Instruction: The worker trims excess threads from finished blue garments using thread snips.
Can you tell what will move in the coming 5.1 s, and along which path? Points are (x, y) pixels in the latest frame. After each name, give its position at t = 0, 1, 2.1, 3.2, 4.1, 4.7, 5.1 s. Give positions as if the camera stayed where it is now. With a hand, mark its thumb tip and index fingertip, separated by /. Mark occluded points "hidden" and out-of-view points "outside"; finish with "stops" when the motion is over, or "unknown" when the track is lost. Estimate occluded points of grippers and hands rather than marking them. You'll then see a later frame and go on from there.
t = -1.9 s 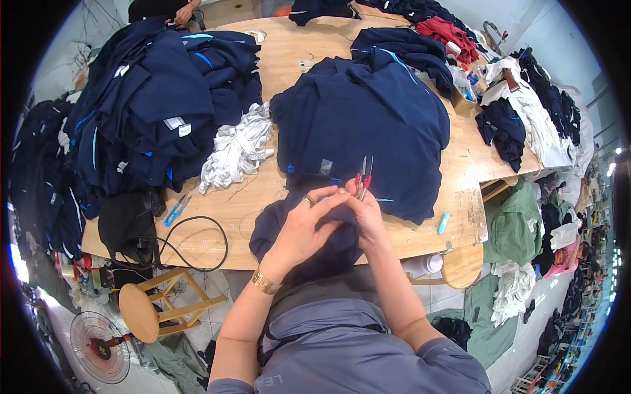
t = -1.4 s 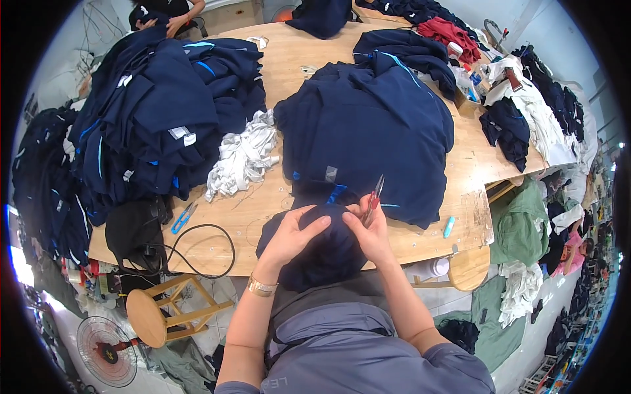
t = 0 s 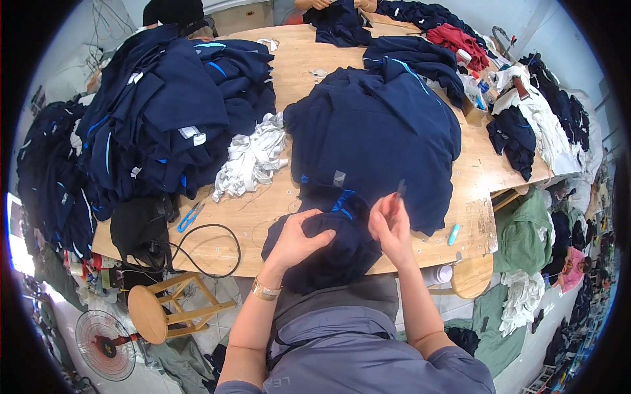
red thread snips: (397, 199) (362, 215) (374, 219) (396, 212) (372, 221) (358, 217) (362, 218)
left hand: (332, 234)/(329, 225) (334, 236)/(333, 228) (339, 239)/(336, 224) (334, 236)/(334, 222) (332, 235)/(328, 219) (336, 230)/(335, 220) (331, 215)/(332, 212)
right hand: (370, 213)/(382, 216) (357, 224)/(369, 225) (352, 229)/(369, 226) (367, 221)/(366, 217) (348, 221)/(346, 218) (339, 218)/(338, 221) (362, 221)/(365, 226)

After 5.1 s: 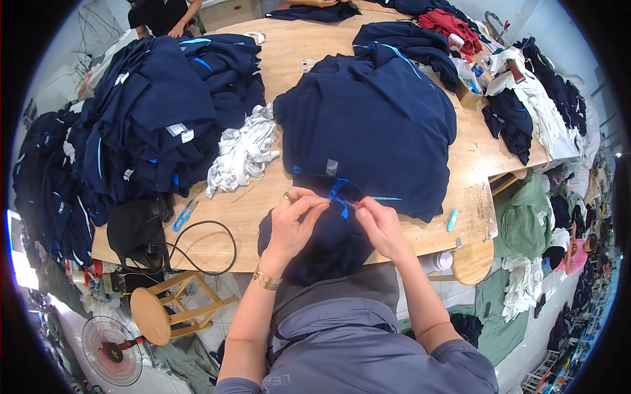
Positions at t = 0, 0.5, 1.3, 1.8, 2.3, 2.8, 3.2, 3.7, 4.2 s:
red thread snips: (356, 207) (349, 218) (350, 218) (347, 217) (346, 219) (343, 216) (368, 209) (354, 218) (349, 221)
left hand: (324, 206)/(324, 202) (327, 207)/(327, 201) (326, 206)/(326, 202) (323, 203)/(329, 205) (324, 202)/(329, 205) (327, 205)/(332, 205) (316, 196)/(323, 198) (327, 229)/(319, 221) (324, 233)/(318, 224)
right hand: (356, 210)/(359, 216) (343, 226)/(363, 225) (344, 227)/(363, 227) (343, 224)/(362, 226) (344, 225)/(362, 227) (338, 223)/(359, 225) (349, 224)/(359, 216) (334, 227)/(342, 219) (337, 221)/(334, 209)

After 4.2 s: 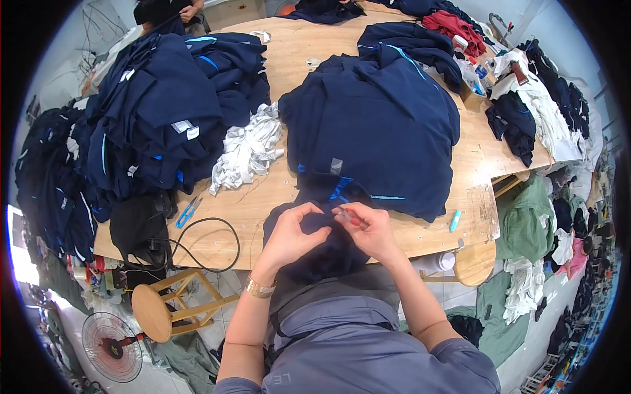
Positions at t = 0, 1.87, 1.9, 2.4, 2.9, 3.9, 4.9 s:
red thread snips: (352, 220) (347, 221) (347, 221) (351, 218) (347, 220) (361, 201) (399, 209)
right hand: (341, 220)/(338, 207) (341, 232)/(361, 227) (341, 231)/(361, 226) (346, 229)/(364, 225) (341, 232)/(361, 229) (342, 222)/(357, 205) (381, 206)/(394, 210)

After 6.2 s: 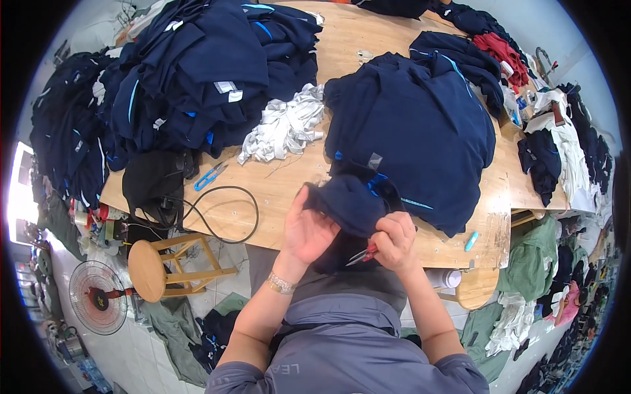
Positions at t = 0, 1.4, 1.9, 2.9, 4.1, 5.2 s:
red thread snips: (366, 254) (408, 215) (340, 224) (397, 188) (408, 198) (370, 207)
navy garment with blue collar trim: (345, 215) (341, 203) (343, 199) (344, 204) (342, 206) (337, 207)
left hand: (298, 190)/(333, 190) (307, 188)/(340, 180) (324, 188)/(337, 182) (322, 197)/(334, 198) (331, 186)/(341, 198) (328, 188)/(345, 187)
right hand: (372, 241)/(378, 239) (392, 195)/(403, 209) (338, 255)/(369, 258) (362, 193)/(386, 205) (370, 201)/(391, 214) (359, 216)/(380, 212)

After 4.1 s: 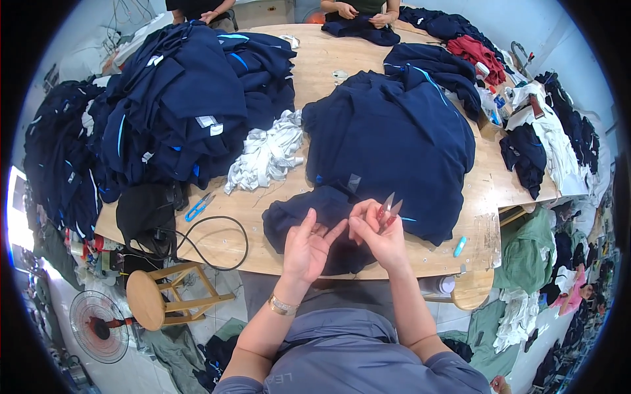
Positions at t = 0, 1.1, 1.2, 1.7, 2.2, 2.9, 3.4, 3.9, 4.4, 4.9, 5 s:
red thread snips: (386, 214) (352, 226) (350, 228) (362, 220) (349, 231) (383, 207) (383, 241) (401, 197) (385, 197) (355, 206) (390, 199)
left hand: (312, 210)/(321, 221) (309, 212)/(325, 210) (309, 214)/(326, 211) (309, 216)/(323, 208) (299, 215)/(319, 208) (309, 225)/(325, 220) (307, 221)/(320, 214) (306, 217)/(321, 213) (310, 223)/(324, 213) (316, 223)/(327, 216) (316, 222)/(326, 213)
right hand: (349, 221)/(372, 231) (341, 236)/(361, 230) (339, 238)/(361, 231) (347, 232)/(368, 229) (340, 243)/(361, 234) (360, 221)/(366, 219) (354, 240)/(355, 241) (385, 198)/(379, 208) (369, 201)/(367, 214) (343, 216)/(347, 221) (370, 205)/(368, 214)

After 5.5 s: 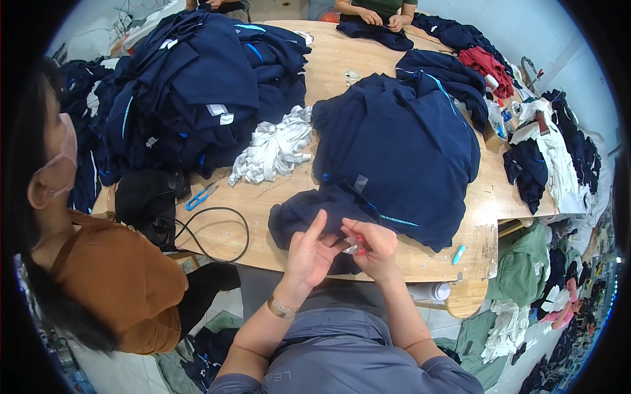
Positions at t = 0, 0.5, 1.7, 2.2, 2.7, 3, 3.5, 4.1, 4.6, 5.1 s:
red thread snips: (358, 247) (381, 237) (353, 231) (355, 233) (352, 233) (380, 232) (364, 235) (383, 225) (360, 230) (360, 231)
left hand: (319, 215)/(332, 219) (319, 215)/(334, 213) (320, 219)/(335, 215) (318, 218)/(336, 214) (321, 220)/(338, 216) (325, 220)/(337, 220) (326, 221)/(333, 215) (330, 222)/(335, 217) (327, 222)/(336, 218) (319, 217)/(332, 217)
right hand: (346, 232)/(349, 220) (357, 235)/(363, 233) (344, 237)/(361, 234) (343, 240)/(362, 238) (340, 241)/(359, 238) (354, 228)/(366, 219) (352, 227)/(354, 220) (360, 231)/(357, 233) (345, 234)/(349, 234) (348, 236)/(364, 234)

